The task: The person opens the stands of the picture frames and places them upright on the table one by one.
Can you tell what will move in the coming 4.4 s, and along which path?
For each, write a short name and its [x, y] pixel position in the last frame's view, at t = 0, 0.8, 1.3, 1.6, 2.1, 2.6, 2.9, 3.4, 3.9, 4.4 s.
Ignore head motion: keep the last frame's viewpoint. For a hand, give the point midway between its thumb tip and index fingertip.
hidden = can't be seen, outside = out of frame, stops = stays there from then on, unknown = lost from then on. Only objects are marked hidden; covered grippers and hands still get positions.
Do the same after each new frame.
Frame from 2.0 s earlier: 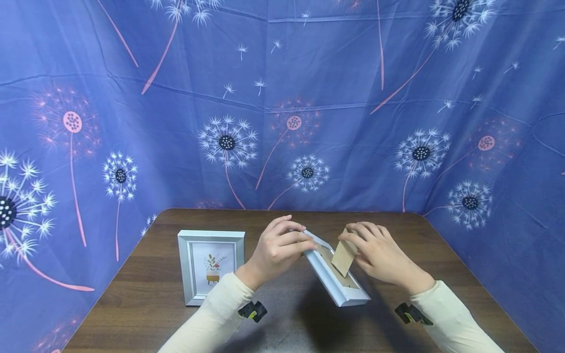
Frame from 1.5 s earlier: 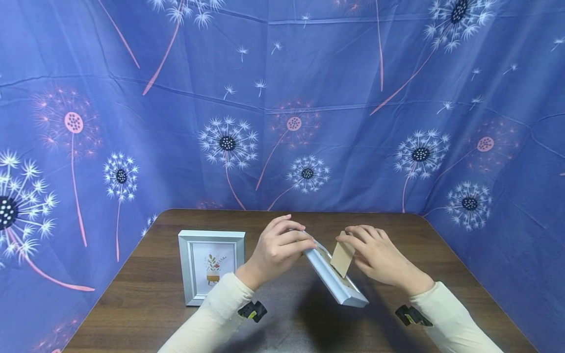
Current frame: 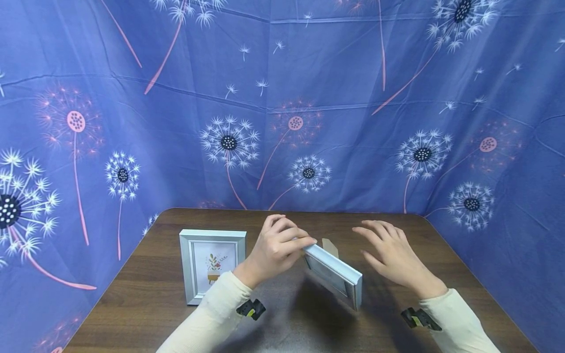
silver picture frame with plant print: [331, 272] [325, 267] [322, 265] [319, 264] [317, 265] [316, 267] stops
left hand: [315, 244] [314, 242] [318, 242] [318, 241] [318, 239] [317, 237] [316, 236] [314, 235] stops
right hand: [366, 242] [373, 241] [376, 240] [378, 240] [381, 240] [382, 240] [381, 242] [374, 251] [362, 260] [357, 268]

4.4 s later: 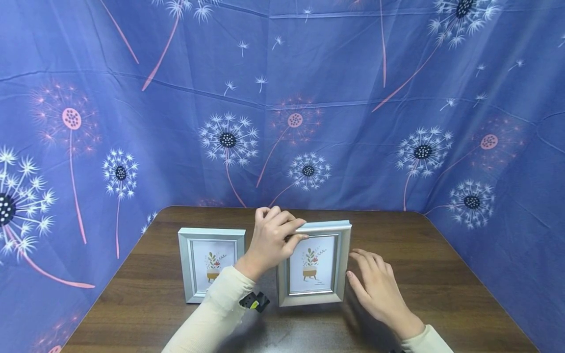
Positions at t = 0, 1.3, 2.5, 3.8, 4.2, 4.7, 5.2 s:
right hand: [357, 267] [347, 280] [344, 291] stops

